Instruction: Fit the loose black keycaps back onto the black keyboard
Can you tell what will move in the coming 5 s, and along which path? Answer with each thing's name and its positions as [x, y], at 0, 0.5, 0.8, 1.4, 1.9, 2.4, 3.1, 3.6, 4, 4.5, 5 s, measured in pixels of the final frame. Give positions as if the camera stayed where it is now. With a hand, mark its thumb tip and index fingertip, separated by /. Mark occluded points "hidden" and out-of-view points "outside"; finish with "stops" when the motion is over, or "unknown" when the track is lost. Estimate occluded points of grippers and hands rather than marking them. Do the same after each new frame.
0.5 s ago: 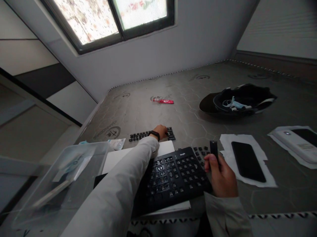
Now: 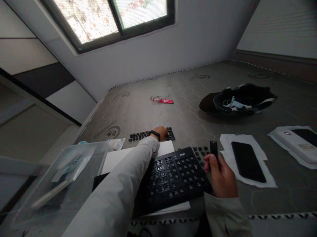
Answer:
black pry tool: [214, 151] [214, 151] [215, 151] [214, 151] [214, 151] [221, 153] [175, 180] [150, 182] [149, 181] [137, 174] [142, 178]
left hand: [167, 139]/[166, 136] [167, 139]/[166, 136] [167, 139]/[165, 136] [167, 138]/[166, 136] [167, 138]/[166, 136] [163, 130]/[163, 129] [132, 219]/[136, 205] [136, 219]/[137, 202] stops
right hand: [212, 156]/[206, 161] [211, 155]/[205, 161] [212, 155]/[206, 161] [212, 155]/[206, 161] [212, 155]/[206, 161] [219, 156]/[208, 156] [167, 179]/[172, 188] [144, 179]/[148, 192] [143, 178]/[148, 190] [130, 174]/[139, 185] [130, 181]/[142, 187]

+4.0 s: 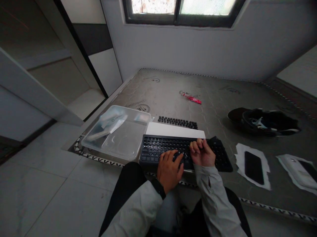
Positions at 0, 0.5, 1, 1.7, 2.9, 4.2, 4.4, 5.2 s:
black pry tool: [208, 143] [196, 137] [195, 142] [199, 151] [221, 145] [194, 150] [190, 153] [193, 153]
right hand: [204, 139]/[202, 149] [193, 135]/[193, 145] [187, 141]/[189, 148] [189, 145]/[192, 156] [215, 138]/[211, 149] [187, 149]/[190, 159] [183, 153]/[188, 163] [184, 157]/[184, 159]

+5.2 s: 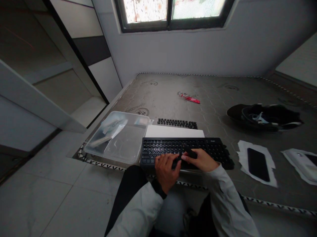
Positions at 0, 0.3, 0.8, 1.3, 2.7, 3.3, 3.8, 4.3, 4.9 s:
black pry tool: [190, 153] [190, 154] [189, 154] [190, 154] [194, 151] [234, 148] stops
small black keycap: hidden hidden hidden hidden [176, 156] [186, 118] hidden hidden hidden
left hand: [179, 161]/[178, 156] [179, 161]/[177, 158] [181, 161]/[178, 155] [182, 161]/[178, 158] [175, 159]/[176, 155] [187, 121]/[185, 118] [190, 127]/[190, 124] stops
right hand: [181, 157]/[182, 159] [181, 159]/[182, 159] [181, 158]/[182, 159] [181, 157]/[181, 157] [188, 152]/[187, 155] [230, 145]/[227, 147] [228, 144]/[222, 147] stops

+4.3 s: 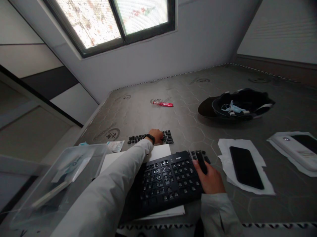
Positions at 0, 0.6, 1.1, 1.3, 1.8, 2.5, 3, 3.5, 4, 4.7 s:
black pry tool: [202, 163] [202, 162] [202, 162] [201, 163] [225, 161] [143, 193] [139, 185] [133, 180] [129, 178] [129, 176]
black keyboard: [156, 182] [156, 182] [156, 182] [156, 182] [156, 182] [156, 182] [156, 182] [152, 182] [151, 182] [149, 185]
left hand: [162, 142]/[161, 139] [162, 142]/[160, 139] [161, 142]/[161, 139] [161, 141]/[160, 137] [128, 162]/[129, 162] outside/[103, 216] outside/[105, 213] [107, 234]/[107, 210] [109, 232]/[108, 209] [109, 232]/[108, 209]
right hand: [195, 161]/[194, 163] [196, 161]/[193, 163] [195, 161]/[193, 163] [195, 161]/[194, 162] [209, 159]/[210, 165] [138, 187]/[141, 198] [133, 179]/[138, 190] [124, 181]/[134, 181] [119, 184]/[127, 180] [118, 181]/[129, 183]

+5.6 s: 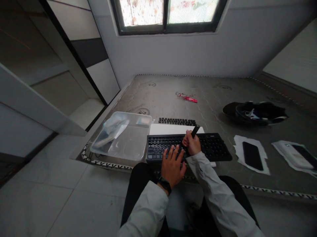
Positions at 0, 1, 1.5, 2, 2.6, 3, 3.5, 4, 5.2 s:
black pry tool: [194, 133] [188, 143] [205, 135] [192, 144] [181, 149] [185, 149] [236, 144] [230, 144] [230, 144]
small black keycap: hidden hidden hidden hidden hidden [182, 153] [180, 126] hidden hidden
left hand: [185, 163]/[184, 150] [185, 163]/[184, 150] [185, 163]/[185, 150] [185, 162]/[185, 151] [178, 158]/[179, 155] [180, 159]/[182, 154] [183, 128]/[177, 125] [188, 122]/[186, 119] [188, 125]/[186, 122]
right hand: [187, 131]/[189, 138] [182, 139]/[185, 147] [197, 132]/[197, 141] [186, 146]/[187, 145] [177, 158]/[179, 153] [182, 157]/[182, 153] [231, 142]/[229, 144] [227, 141]/[222, 144] [227, 141]/[221, 144]

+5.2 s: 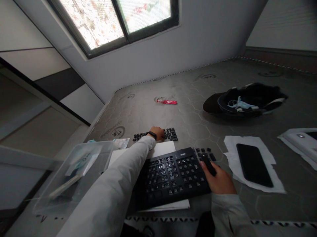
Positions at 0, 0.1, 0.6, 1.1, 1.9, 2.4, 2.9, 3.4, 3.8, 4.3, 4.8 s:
black pry tool: [209, 165] [209, 165] [209, 164] [212, 164] [169, 179] [138, 179] [138, 177] [142, 175] [141, 175] [140, 175] [138, 172]
left hand: [163, 140]/[162, 136] [163, 140]/[162, 136] [163, 140]/[162, 136] [163, 131]/[160, 131] [130, 197]/[132, 189] [130, 196]/[135, 188] stops
right hand: [202, 162]/[200, 164] [203, 162]/[200, 164] [202, 162]/[201, 163] [204, 161]/[203, 164] [161, 172]/[162, 181] [131, 176]/[138, 187] [132, 171]/[137, 182] [136, 165]/[140, 177] [135, 167]/[140, 178] [133, 170]/[139, 177] [129, 171]/[138, 178]

